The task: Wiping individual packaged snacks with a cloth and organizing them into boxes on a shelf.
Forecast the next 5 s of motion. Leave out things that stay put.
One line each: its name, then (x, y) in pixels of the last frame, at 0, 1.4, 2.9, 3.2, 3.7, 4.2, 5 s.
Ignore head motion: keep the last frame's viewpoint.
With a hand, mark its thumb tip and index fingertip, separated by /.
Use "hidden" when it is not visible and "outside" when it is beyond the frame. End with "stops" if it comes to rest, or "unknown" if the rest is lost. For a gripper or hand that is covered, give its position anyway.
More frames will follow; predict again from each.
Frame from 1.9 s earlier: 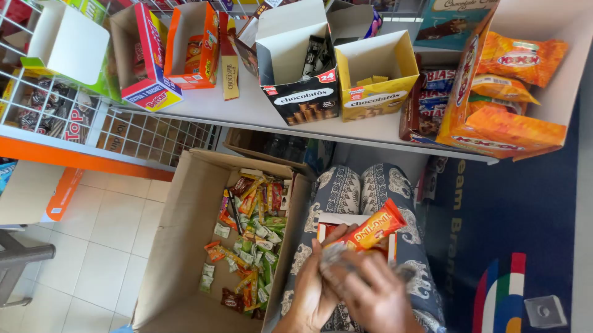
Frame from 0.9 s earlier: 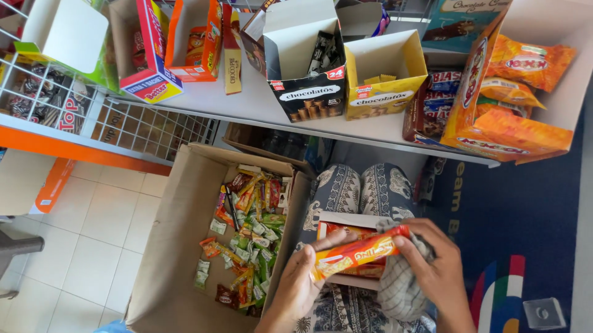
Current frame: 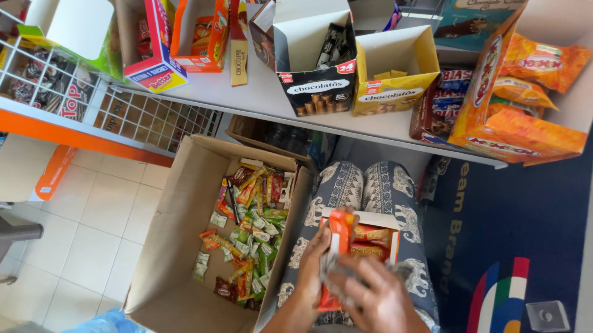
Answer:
grey checked cloth: (341, 276) (368, 283) (434, 297) (435, 303) (416, 309) (430, 314) (397, 269)
orange Ting-Ting snack packet: (337, 257) (347, 263) (374, 287) (374, 287) (369, 296) (378, 288) (342, 264)
left hand: (326, 228)/(344, 217) (346, 238)/(354, 226) (367, 308)/(368, 285) (331, 287)/(331, 278) (316, 286)/(309, 273) (317, 253)/(312, 236) (350, 277)/(352, 258)
right hand: (348, 301)/(333, 277) (356, 266)/(369, 251) (424, 265)/(435, 252) (418, 279)/(423, 268) (406, 318)/(401, 300) (417, 324)/(414, 302) (386, 273)/(391, 263)

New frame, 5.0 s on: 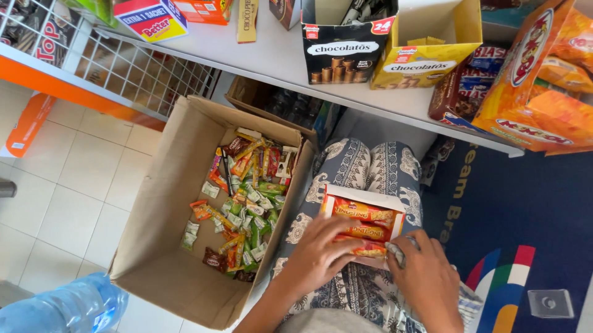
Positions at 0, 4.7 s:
grey checked cloth: (400, 252) (379, 237)
left hand: (354, 258)/(359, 240) (371, 215)/(402, 191)

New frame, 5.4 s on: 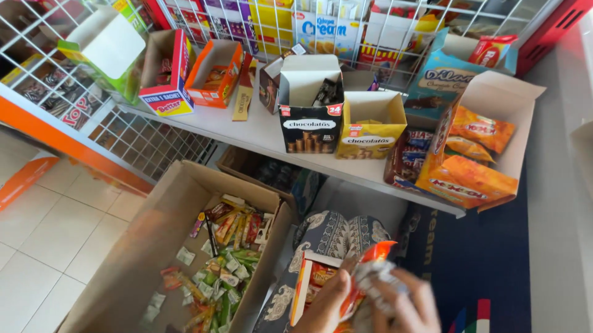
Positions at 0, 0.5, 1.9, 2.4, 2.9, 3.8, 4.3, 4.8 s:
grey checked cloth: (378, 282) (357, 284) (353, 285) (350, 292) (370, 264) (356, 290) (350, 303) (342, 300)
orange Ting-Ting snack packet: (366, 276) (345, 254) (343, 253) (344, 256) (346, 268) (310, 255) (303, 265) (315, 270)
left hand: (338, 273)/(360, 262) (330, 251)/(348, 237) (331, 254)/(341, 231) (335, 255)/(338, 230) (334, 256)/(355, 242) (295, 242)/(308, 223) (275, 232)/(286, 231) (312, 246)/(339, 238)
right hand: (369, 299)/(369, 283) (366, 296)/(367, 280) (338, 298)/(349, 281) (350, 298)/(353, 283) (362, 268)/(364, 249) (349, 298)/(354, 282) (340, 305)/(348, 298) unknown

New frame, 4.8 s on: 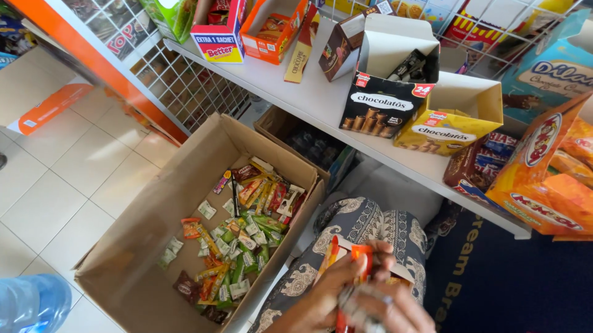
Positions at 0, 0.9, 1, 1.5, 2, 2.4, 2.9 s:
grey checked cloth: (369, 310) (358, 306) (356, 323) (382, 322) (414, 299) outside outside
orange Ting-Ting snack packet: (354, 282) (335, 288) (324, 282) (353, 267) (376, 309) (334, 265) (369, 297)
left hand: (356, 255)/(386, 250) (318, 243)/(351, 238) (305, 236)/(327, 228) (337, 240)/(336, 218) (378, 272)/(393, 259) (322, 248)/(304, 213) (380, 314)/(358, 295)

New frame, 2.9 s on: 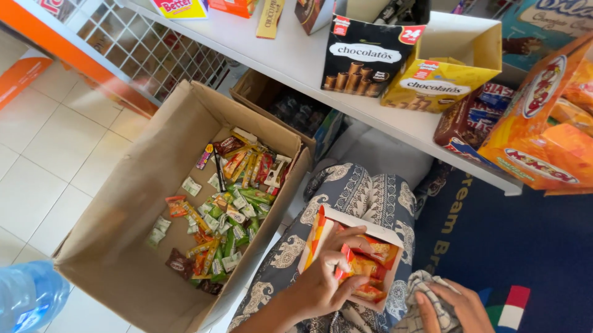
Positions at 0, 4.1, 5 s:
grey checked cloth: (428, 303) (346, 211) (387, 276)
orange Ting-Ting snack packet: hidden (276, 255) (347, 279)
left hand: (368, 281)/(345, 264) (238, 253)/(295, 202) (307, 274)/(333, 219)
right hand: (420, 293)/(430, 287) (344, 221)/(356, 210) (374, 262)/(384, 251)

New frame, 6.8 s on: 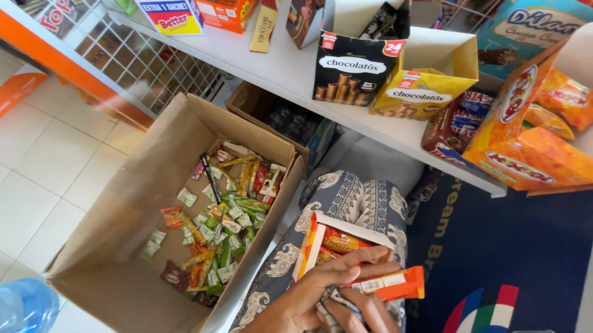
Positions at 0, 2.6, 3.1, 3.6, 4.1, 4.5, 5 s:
grey checked cloth: (341, 308) (332, 305) (429, 308) (430, 317) (409, 308) (398, 304) (407, 312)
orange Ting-Ting snack packet: (382, 286) (329, 262) (358, 255) (393, 280) (381, 270) (379, 274) (383, 269)
left hand: (358, 266)/(386, 252) (319, 244)/(337, 216) (357, 245)/(363, 220) (393, 284)/(425, 271) (379, 276)/(393, 262) (367, 274)/(394, 266) (368, 273)/(383, 267)
right hand: (345, 316)/(335, 299) (343, 305)/(347, 294) (431, 290)/(443, 279) (431, 300)/(441, 287) (393, 296)/(413, 281) (389, 296)/(404, 281) (398, 295)/(411, 284)

